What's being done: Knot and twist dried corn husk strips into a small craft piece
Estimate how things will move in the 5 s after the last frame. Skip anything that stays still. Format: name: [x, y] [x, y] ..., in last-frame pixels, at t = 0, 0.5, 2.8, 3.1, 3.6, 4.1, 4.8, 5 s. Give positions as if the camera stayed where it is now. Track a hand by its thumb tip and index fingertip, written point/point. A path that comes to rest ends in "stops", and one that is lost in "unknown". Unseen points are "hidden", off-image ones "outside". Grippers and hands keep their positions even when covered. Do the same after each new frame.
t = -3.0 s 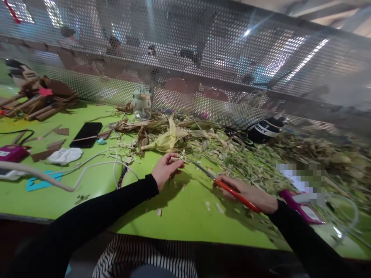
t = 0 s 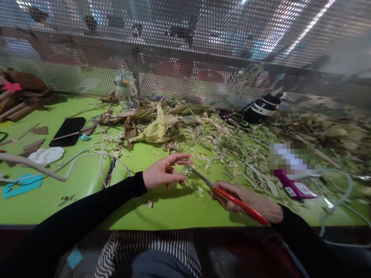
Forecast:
red and yellow scissors: [220, 192] [221, 193] [230, 204] [229, 204] [225, 203] [223, 200] [219, 179] [216, 177]
small knotted husk craft piece: [185, 172] [186, 172] [186, 178] [185, 180] [184, 183] [184, 179] [178, 159] [173, 150]
left hand: [185, 177]/[192, 154] [186, 179]/[192, 156] [183, 184]/[190, 154] [182, 188]/[190, 155] [183, 191]/[193, 174] [184, 185]/[187, 181] [180, 165]/[178, 144] [174, 153]/[172, 144]
right hand: [226, 204]/[215, 198] [223, 204]/[217, 202] [238, 214]/[223, 213] [243, 215]/[224, 216] [234, 215]/[217, 212] [235, 213]/[223, 214] [214, 186]/[213, 186] [210, 181]/[210, 183]

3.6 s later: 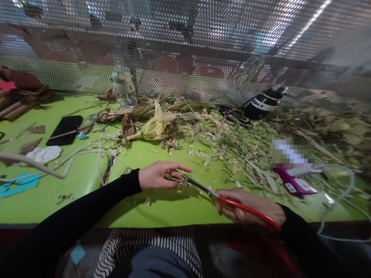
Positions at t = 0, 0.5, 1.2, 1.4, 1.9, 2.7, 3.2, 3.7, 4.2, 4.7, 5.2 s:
red and yellow scissors: [224, 200] [221, 197] [217, 175] [214, 174] [200, 177] [199, 176] [199, 175] [202, 172] [201, 179] [208, 175] [201, 177]
small knotted husk craft piece: [182, 181] [182, 177] [176, 157] [171, 147] [168, 144] [171, 148] [171, 148] [170, 145] stops
left hand: [181, 188]/[192, 171] [182, 182]/[185, 179] [178, 163]/[177, 141] [172, 150]/[170, 141] [168, 143]/[161, 138] [173, 153]/[169, 146] [174, 154]/[170, 147] [173, 150]/[166, 144] [171, 146]/[167, 145] [170, 145]/[167, 146] [170, 148]/[169, 143]
right hand: [232, 212]/[215, 209] [233, 210]/[222, 211] [212, 182]/[212, 183] [209, 178]/[209, 180] [204, 181]/[194, 185] [204, 179]/[193, 183] [203, 178]/[193, 183] [205, 176]/[196, 182] [209, 188]/[195, 189] [212, 184]/[201, 183] [204, 186]/[196, 185]

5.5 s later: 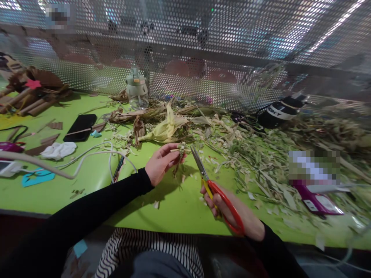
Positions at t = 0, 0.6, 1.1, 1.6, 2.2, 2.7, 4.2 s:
red and yellow scissors: [210, 186] [206, 185] [211, 188] [205, 187] [205, 185] [205, 189] [202, 174]
left hand: [180, 151]/[179, 146] [181, 152]/[179, 147] [178, 149]/[169, 133] [180, 151]/[172, 145] [183, 155]/[174, 149] [182, 153]/[173, 148] [186, 158]/[180, 153]
right hand: [212, 194]/[202, 192] [205, 193]/[200, 192] [214, 198]/[200, 194] [210, 193]/[196, 192] [206, 186]/[196, 190] [213, 195]/[198, 196] [193, 185]/[204, 171]

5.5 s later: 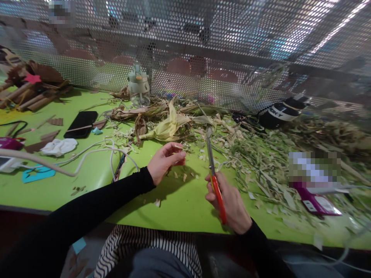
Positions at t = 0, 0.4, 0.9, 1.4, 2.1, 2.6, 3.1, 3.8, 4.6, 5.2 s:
red and yellow scissors: [214, 179] [210, 186] [209, 186] [206, 186] [199, 183] [202, 182] [210, 178] [215, 184] stops
small knotted husk craft piece: [182, 152] [182, 150] [186, 150] [183, 148] [182, 146] [183, 148] [181, 145] [190, 155] [188, 158] [188, 168]
left hand: [187, 153]/[182, 148] [187, 151]/[179, 147] [187, 152]/[184, 141] [188, 156]/[179, 147] [184, 150]/[178, 145] [185, 152]/[179, 148] [183, 148]/[181, 140] [193, 159]/[187, 156] [190, 155]/[186, 154] [188, 172]/[185, 169]
right hand: [202, 186]/[207, 183] [202, 196]/[206, 189] [199, 195]/[205, 190] [198, 198]/[198, 192] [191, 194]/[195, 190] [193, 191]/[193, 189] [201, 184]/[202, 183] [191, 159]/[191, 160] [205, 147]/[199, 147] [202, 160]/[204, 162]

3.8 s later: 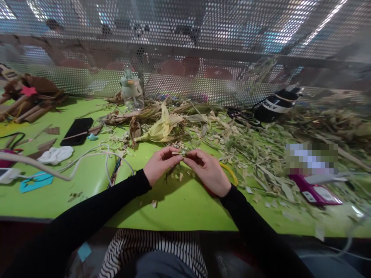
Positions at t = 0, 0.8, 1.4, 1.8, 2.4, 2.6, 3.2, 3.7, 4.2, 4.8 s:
small knotted husk craft piece: [183, 154] [181, 156] [182, 166] [200, 163] [191, 157] [182, 156] [176, 154] [184, 154] [184, 147] [183, 149]
left hand: [185, 157]/[180, 155] [183, 154]/[180, 153] [183, 170]/[180, 168] [200, 166]/[192, 164] [192, 155]/[187, 156] [184, 155]/[180, 155] [177, 156]/[173, 152] [187, 154]/[183, 144] [186, 148]/[185, 145] [185, 151]/[183, 148]
right hand: [184, 157]/[184, 158] [197, 144]/[193, 145] [196, 157]/[198, 160] [212, 156]/[204, 159] [191, 158]/[192, 160] [183, 158]/[185, 160] [176, 156]/[177, 155] [188, 152]/[190, 154] [187, 145]/[189, 149] [186, 151]/[186, 152]

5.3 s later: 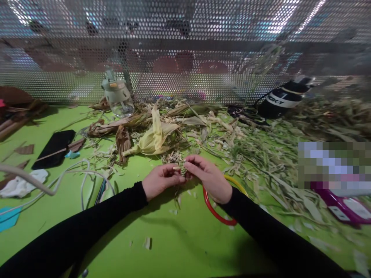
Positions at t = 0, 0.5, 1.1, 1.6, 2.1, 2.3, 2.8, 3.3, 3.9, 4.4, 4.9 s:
small knotted husk craft piece: [181, 169] [178, 158] [182, 160] [183, 164] hidden hidden hidden hidden hidden hidden hidden
pale yellow corn husk bundle: [154, 138] [154, 138] [154, 138] [154, 138] [154, 138] [154, 138] [158, 133] [159, 138] [158, 132] [168, 133] [158, 133]
left hand: [188, 178]/[185, 175] [181, 163]/[178, 157] [181, 163]/[181, 157] [179, 173]/[184, 169] [184, 186]/[187, 180] [184, 187]/[188, 181] [151, 143]/[148, 126] [167, 150]/[164, 152] [148, 145]/[143, 138] [171, 154]/[159, 141] [159, 141]/[154, 133]
right hand: [185, 162]/[183, 163] [188, 157]/[183, 159] [189, 159]/[187, 164] [204, 153]/[203, 155] [170, 101]/[170, 106] [175, 100]/[174, 101] [186, 146]/[184, 150] [179, 155]/[177, 158] [210, 142]/[212, 147] [188, 151]/[186, 149] [205, 169]/[209, 163]

